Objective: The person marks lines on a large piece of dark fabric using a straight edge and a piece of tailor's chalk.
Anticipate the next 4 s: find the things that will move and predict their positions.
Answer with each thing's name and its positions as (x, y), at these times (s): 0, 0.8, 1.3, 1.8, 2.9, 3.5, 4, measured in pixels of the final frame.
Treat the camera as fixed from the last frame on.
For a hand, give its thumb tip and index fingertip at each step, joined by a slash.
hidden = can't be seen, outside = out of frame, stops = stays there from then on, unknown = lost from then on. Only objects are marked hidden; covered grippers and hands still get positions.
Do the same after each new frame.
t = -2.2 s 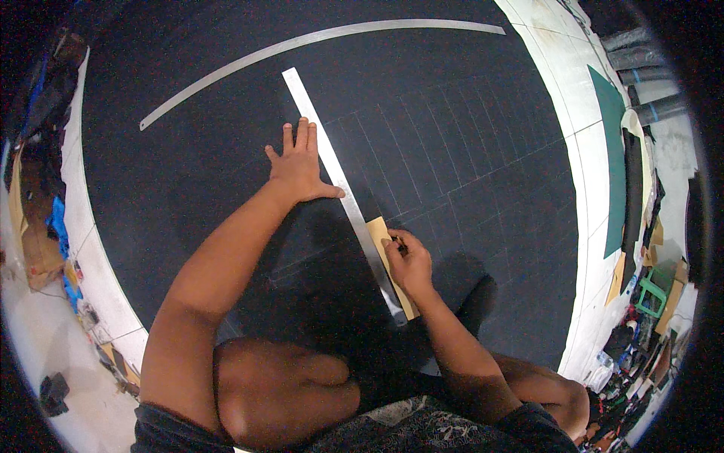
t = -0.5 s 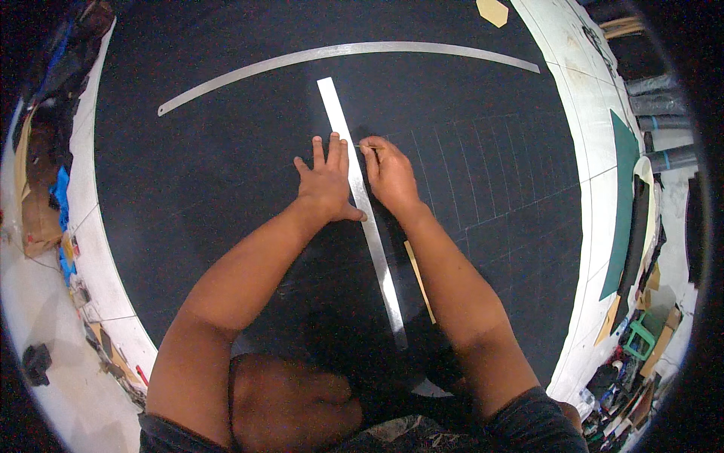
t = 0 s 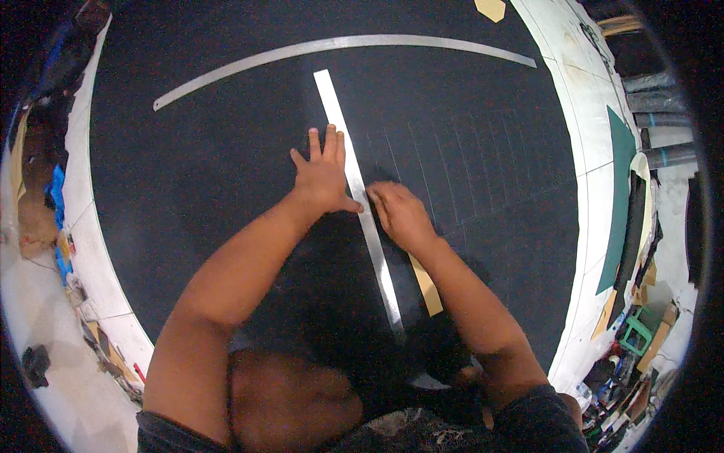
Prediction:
tan cardboard strip template: (425, 279) (425, 279) (425, 279) (429, 257) (369, 196) stops
thin marking pen: (372, 190) (383, 241) (407, 168) (437, 251) (380, 166) stops
right hand: (375, 198)/(373, 189) (384, 248)/(382, 241) (419, 168)/(411, 165) (418, 255)/(435, 250) (365, 165)/(372, 159) stops

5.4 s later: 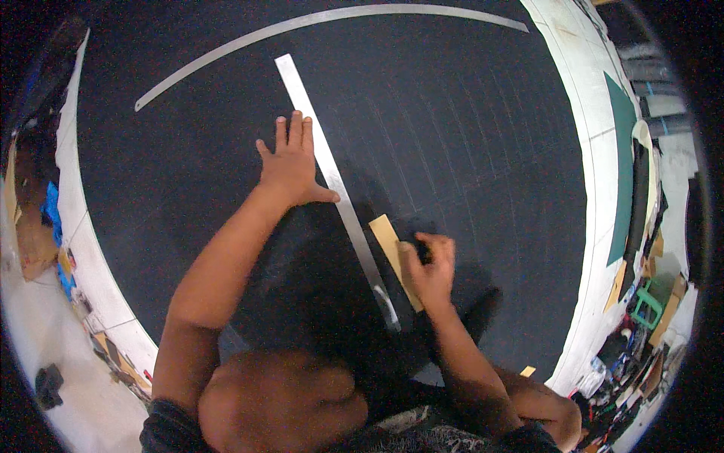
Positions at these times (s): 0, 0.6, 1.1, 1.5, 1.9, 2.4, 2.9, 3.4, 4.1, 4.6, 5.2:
short steel ruler: (337, 187) (340, 184) (342, 183) (343, 184) (341, 185) (341, 186) (330, 188) (318, 187) stops
tan cardboard strip template: (396, 263) (402, 258) (402, 258) (402, 258) (402, 258) (402, 258) (402, 240) (388, 250) (333, 186) (328, 186) (352, 224)
thin marking pen: (427, 247) (335, 121) (336, 119) (374, 224) (378, 234) (341, 133) (412, 228) (398, 200) (349, 135) (344, 137) (381, 174)
left hand: (332, 199)/(303, 118) (338, 201)/(311, 119) (340, 201)/(313, 118) (339, 198)/(312, 117) (337, 200)/(311, 117) (338, 200)/(310, 119) (332, 202)/(296, 121) (317, 201)/(288, 129) unknown
right hand: (415, 241)/(420, 236) (338, 122)/(339, 117) (334, 119)/(334, 116) (378, 231)/(374, 222) (380, 243)/(378, 234) (350, 138)/(349, 132) (398, 235)/(414, 226) (381, 208)/(391, 201) (330, 143)/(340, 137) (328, 144)/(337, 138) (356, 179)/(360, 174)

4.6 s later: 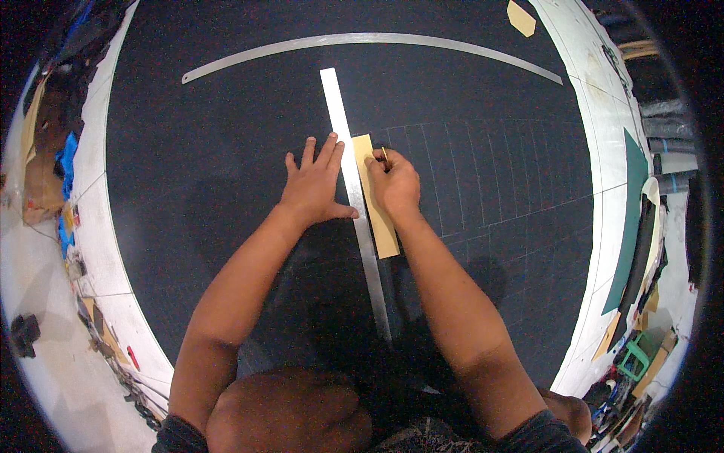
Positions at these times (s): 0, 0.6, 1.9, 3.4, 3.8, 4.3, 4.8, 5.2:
tan cardboard strip template: (374, 198) (392, 237) (394, 304) (410, 294) stops
thin marking pen: (385, 156) (412, 197) (408, 274) (361, 137) (371, 207) (382, 254) (362, 138) (443, 242)
right hand: (369, 160)/(377, 156) (389, 198)/(393, 194) (393, 271)/(394, 265) (361, 137)/(362, 132) (373, 215)/(371, 207) (383, 258)/(382, 250) (368, 139)/(365, 135) (437, 247)/(443, 236)

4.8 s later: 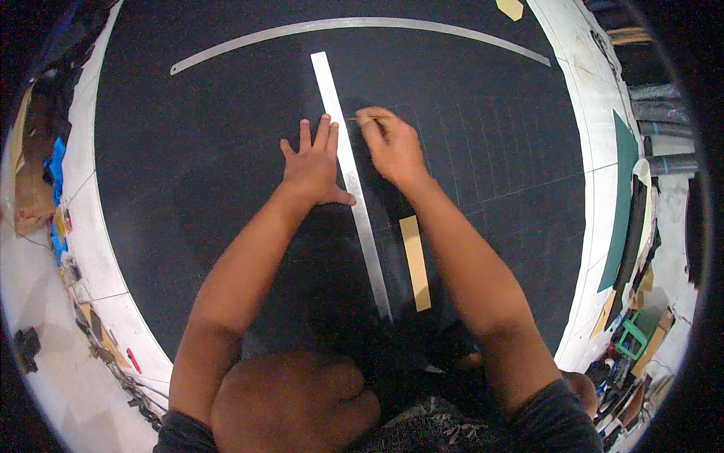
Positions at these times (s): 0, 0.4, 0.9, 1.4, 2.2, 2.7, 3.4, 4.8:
tan cardboard strip template: (415, 264) (415, 264) (424, 250) (368, 183) (362, 178) (397, 260) (387, 280) (397, 271)
thin marking pen: (360, 118) (442, 220) (429, 235) (376, 137) (367, 135) (412, 229) (393, 252) (354, 119)
right hand: (366, 119)/(362, 115) (437, 224)/(442, 213) (412, 235)/(423, 232) (359, 141)/(368, 136) (353, 139)/(361, 133) (393, 224)/(398, 215) (381, 250)/(383, 242) (355, 120)/(354, 114)

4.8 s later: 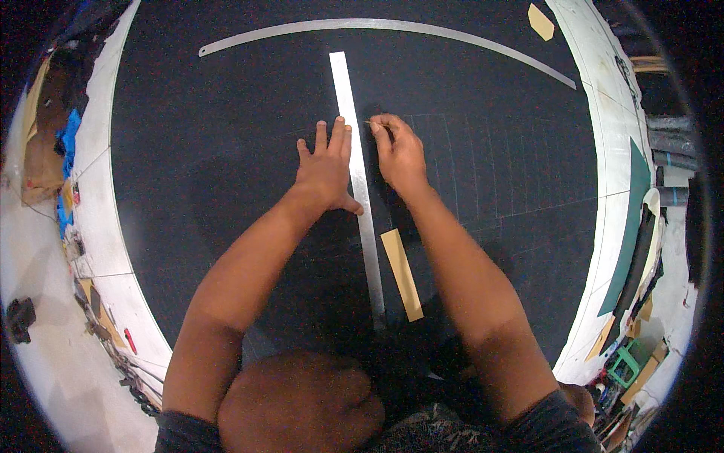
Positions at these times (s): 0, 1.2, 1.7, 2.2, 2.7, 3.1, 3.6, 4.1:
short steel ruler: (361, 196) hidden (359, 196) (336, 196) (340, 205) (340, 205) (340, 205) (333, 196)
thin marking pen: (376, 123) (381, 235) (423, 137) (533, 131) (408, 191) (419, 191) (483, 205) (408, 232)
right hand: (377, 125)/(376, 119) (386, 242)/(378, 230) (418, 132)/(411, 131) (532, 154)/(525, 144) (414, 200)/(414, 194) (427, 205)/(419, 198) (485, 215)/(484, 198) (383, 246)/(408, 235)

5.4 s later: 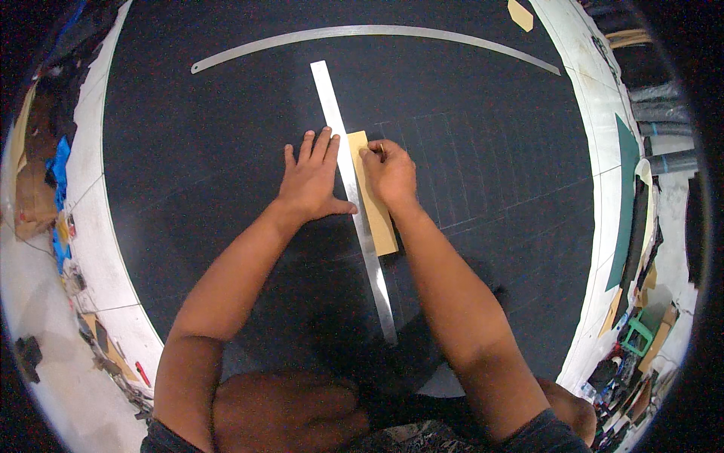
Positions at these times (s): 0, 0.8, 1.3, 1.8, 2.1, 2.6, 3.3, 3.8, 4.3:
tan cardboard strip template: (372, 195) (373, 195) (372, 195) (401, 296) (395, 294) (397, 295) (408, 272) stops
thin marking pen: (381, 151) (381, 151) (379, 151) (414, 263) (406, 263) (404, 262) (379, 152) (359, 133) (353, 134)
right hand: (364, 151)/(371, 148) (364, 151)/(371, 148) (364, 151)/(372, 148) (397, 257)/(399, 252) (391, 259)/(396, 253) (390, 258)/(394, 251) (385, 155)/(381, 153) (357, 132)/(360, 129) (351, 136)/(351, 132)

